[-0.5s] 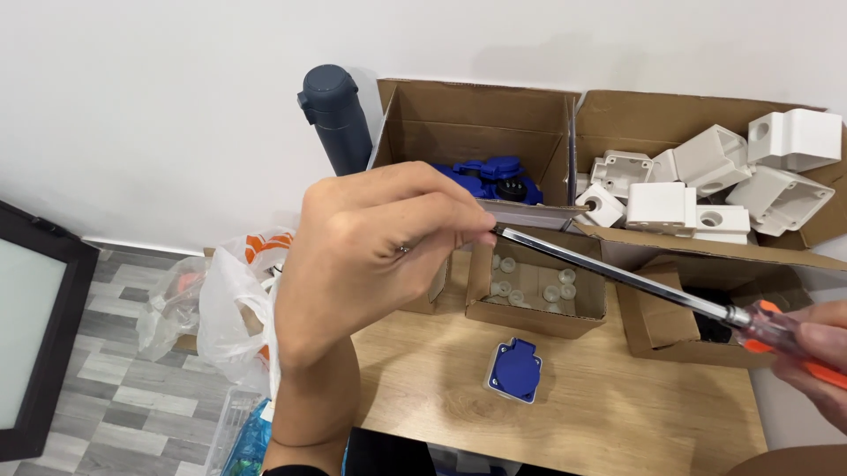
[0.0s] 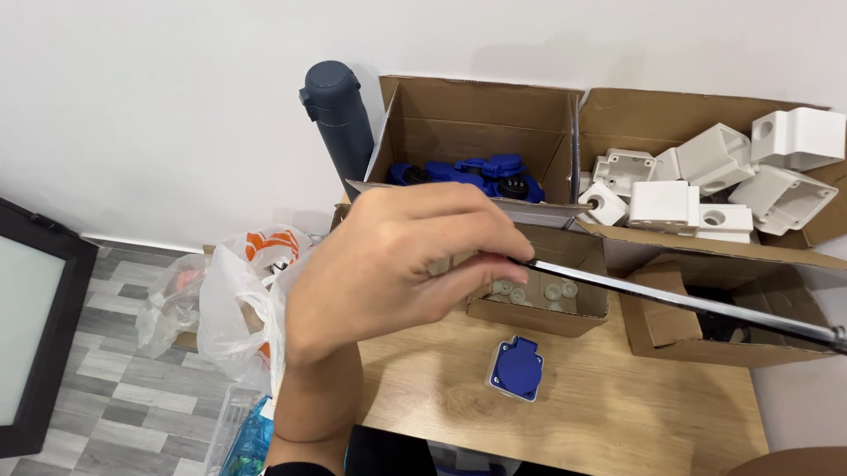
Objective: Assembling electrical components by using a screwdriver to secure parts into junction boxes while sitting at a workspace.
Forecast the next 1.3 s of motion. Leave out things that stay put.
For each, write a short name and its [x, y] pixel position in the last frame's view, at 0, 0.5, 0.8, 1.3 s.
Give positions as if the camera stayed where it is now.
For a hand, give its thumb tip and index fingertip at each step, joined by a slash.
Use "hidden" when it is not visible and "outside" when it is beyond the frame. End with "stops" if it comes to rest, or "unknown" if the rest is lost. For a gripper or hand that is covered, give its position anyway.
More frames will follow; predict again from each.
orange-handled screwdriver: [706, 337] [679, 375] [651, 413] [609, 391]
small silver screw: [524, 262] [536, 350] [541, 389] [531, 380]
left hand: [529, 267]/[520, 257] [552, 322]/[553, 278] [550, 327]/[553, 287] [562, 338]/[555, 320]

